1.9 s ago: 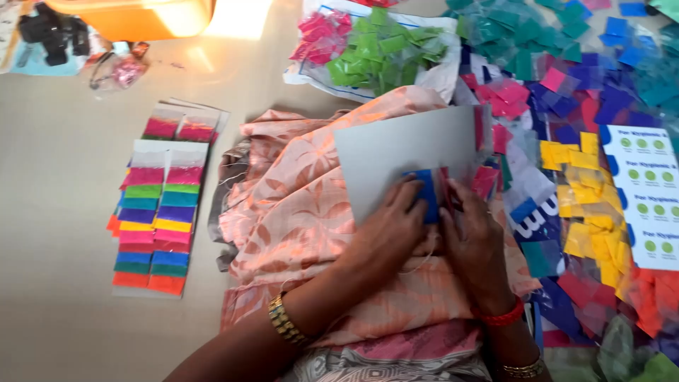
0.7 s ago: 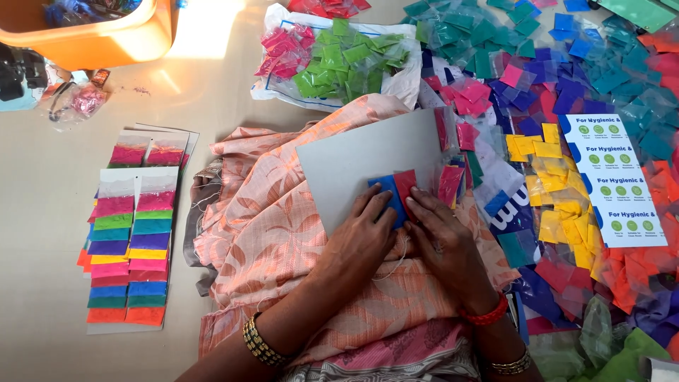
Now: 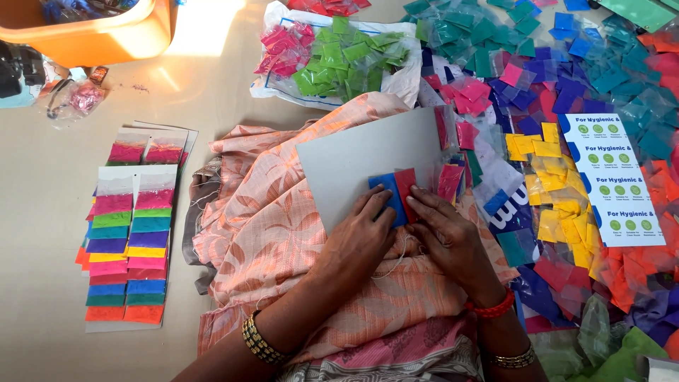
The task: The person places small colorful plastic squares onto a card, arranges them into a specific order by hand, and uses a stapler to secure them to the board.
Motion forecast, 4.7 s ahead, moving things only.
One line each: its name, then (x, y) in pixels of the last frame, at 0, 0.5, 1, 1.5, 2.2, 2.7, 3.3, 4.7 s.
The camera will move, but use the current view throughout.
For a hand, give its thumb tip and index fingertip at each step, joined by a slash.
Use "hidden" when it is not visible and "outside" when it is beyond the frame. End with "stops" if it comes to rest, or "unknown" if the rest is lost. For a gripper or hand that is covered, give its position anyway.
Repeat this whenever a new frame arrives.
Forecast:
grey cardboard card: (371, 169) (371, 168) (371, 168) (369, 171) (367, 175) (363, 175) (364, 177) (367, 182)
red plastic packet: (407, 192) (408, 192) (400, 192) (392, 190) (427, 186) (449, 188) stops
blue stapler: (517, 311) hidden hidden hidden hidden hidden (507, 311) (443, 230)
left hand: (395, 232)/(391, 213) (394, 234)/(392, 216) (391, 236)/(389, 215) (391, 232)/(384, 205) (394, 232)/(388, 206) (396, 236)/(395, 209) (398, 238)/(397, 213) (419, 241)/(410, 203)
right hand: (412, 228)/(409, 197) (415, 229)/(411, 197) (415, 227)/(408, 197) (413, 225)/(402, 197) (442, 212)/(437, 188) (494, 219)/(499, 199) (499, 324)/(526, 307) (446, 212)/(431, 219)

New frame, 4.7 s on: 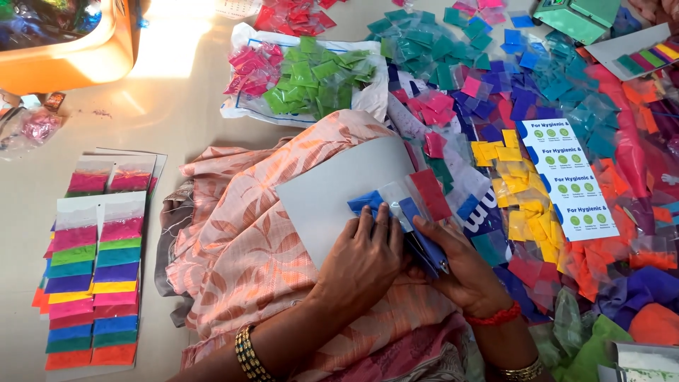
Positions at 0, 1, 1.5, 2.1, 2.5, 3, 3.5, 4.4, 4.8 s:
grey cardboard card: (346, 196) (355, 192) (355, 193) (353, 196) (350, 196) (347, 194) (356, 191) (360, 183) (364, 185)
blue plastic packet: (368, 208) (375, 207) (375, 207) (369, 210) (368, 209) (364, 205) (367, 204) (378, 212) (383, 216)
blue stapler: (422, 238) (421, 241) (425, 238) (490, 292) hidden hidden hidden hidden hidden
left hand: (401, 250)/(389, 214) (396, 248)/(397, 226) (396, 245)/(391, 228) (386, 251)/(391, 226) (387, 249)/(389, 227) (385, 245)/(388, 227) (388, 247)/(389, 225) (367, 259)/(378, 229) (370, 265)/(382, 235)
right hand: (424, 220)/(409, 228) (419, 222)/(418, 232) (427, 222)/(417, 232) (481, 297)/(498, 297) (482, 307)/(493, 297) (437, 219)/(436, 205) (439, 215)/(446, 202) (507, 235)/(507, 230) (462, 199)/(466, 192)

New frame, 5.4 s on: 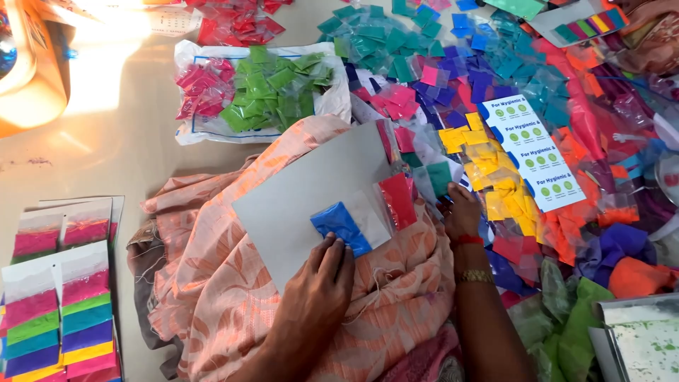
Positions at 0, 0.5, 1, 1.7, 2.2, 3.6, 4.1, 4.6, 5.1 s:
blue plastic packet: (341, 230) (339, 233) (336, 234) (361, 222) (361, 219) (359, 219) (352, 212) (341, 223) (336, 221)
teal plastic packet: (439, 177) (427, 194) (291, 269) (291, 266) (324, 242) (315, 239) (311, 232) stops
left hand: (339, 279)/(343, 249) (352, 280)/(340, 243) (287, 256)/(283, 243) (286, 247)/(289, 235) (321, 225)/(318, 210) (330, 280)/(329, 254) (320, 277)/(322, 254) (324, 271)/(323, 241) (328, 272)/(322, 242)
right hand: (450, 185)/(448, 183) (452, 221)/(455, 206) (327, 311)/(322, 278) (373, 245)/(361, 218) (363, 243)/(359, 217) (363, 240)/(356, 214) (363, 240)/(349, 219) (352, 258)/(344, 230) (353, 262)/(344, 243)

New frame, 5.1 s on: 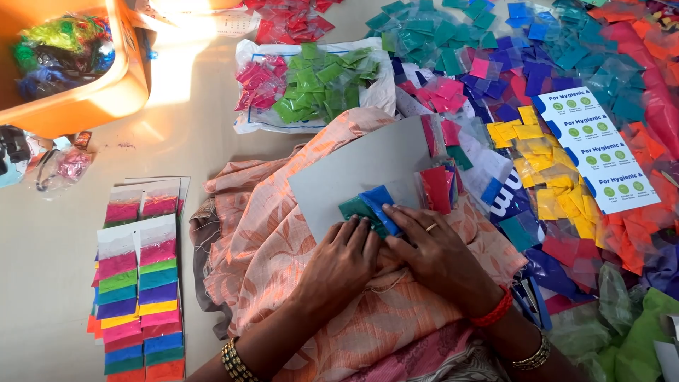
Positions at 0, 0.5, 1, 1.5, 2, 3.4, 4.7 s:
grey cardboard card: (364, 180) (365, 181) (363, 181) (360, 187) (369, 188) (359, 198) (369, 198)
blue plastic packet: (382, 209) (380, 210) (389, 206) (421, 206) stops
teal plastic packet: (360, 213) (355, 213) (364, 216) (366, 219) (373, 222) (370, 222) (374, 226)
blue stapler: (533, 300) (533, 300) (533, 300) (533, 300) (527, 292) (426, 281) (423, 262)
left hand: (372, 257)/(368, 228) (367, 255)/(368, 228) (370, 257)/(373, 231) (375, 259)/(374, 237) (376, 265)/(380, 237) (388, 261)/(379, 234) (391, 271)/(390, 257)
right hand: (397, 250)/(389, 231) (400, 246)/(384, 221) (411, 246)/(386, 222) (532, 230)/(532, 220) (516, 305)/(534, 284) (443, 249)/(418, 263) (419, 240)/(423, 250)

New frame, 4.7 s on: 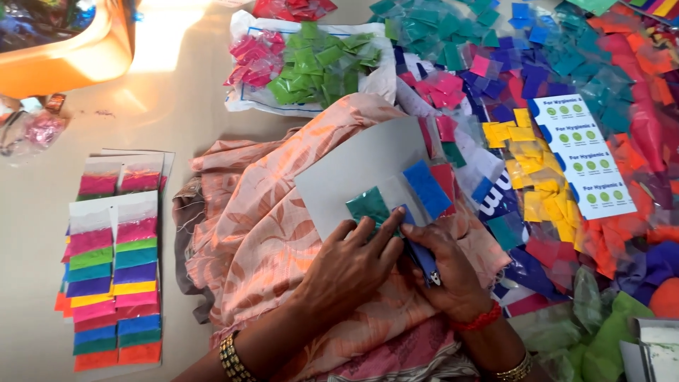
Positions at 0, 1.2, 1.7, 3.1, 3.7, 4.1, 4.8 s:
grey cardboard card: (367, 180) (362, 181) (359, 183) (355, 196) (344, 187) (350, 182) (345, 181)
teal plastic packet: (370, 210) (368, 219) (365, 222) (350, 229) (342, 226) (341, 227) (337, 224)
blue stapler: (420, 248) (515, 302) stops
left hand: (385, 257)/(385, 242) (371, 266)/(373, 243) (367, 270)/(369, 246) (354, 275)/(354, 250) (350, 260)/(349, 250) (349, 264)/(348, 248) (343, 263)/(342, 244)
right hand: (412, 226)/(416, 237) (512, 296)/(526, 286) (508, 267)/(518, 268) (449, 188)/(443, 180) (454, 163)/(449, 156) (557, 239)/(568, 232) (578, 250)/(604, 235)

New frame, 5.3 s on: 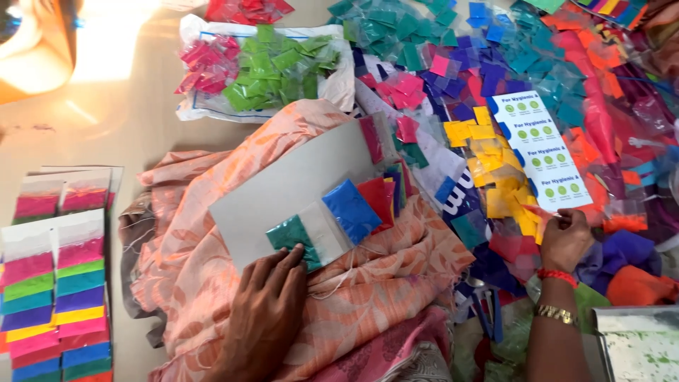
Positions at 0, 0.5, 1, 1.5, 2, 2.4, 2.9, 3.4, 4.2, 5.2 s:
orange plastic packet: (543, 213) (465, 238) (473, 233) (460, 184) (446, 229) (448, 232) (457, 228) (459, 235) stops
right hand: (556, 219)/(558, 218) (481, 254)/(480, 249) (483, 247)/(482, 245) (489, 200)/(491, 195) (466, 224)/(468, 216) (465, 225)/(470, 216) (478, 226)/(479, 214) (480, 228)/(476, 217) (481, 230)/(477, 220) (475, 231)/(471, 220)

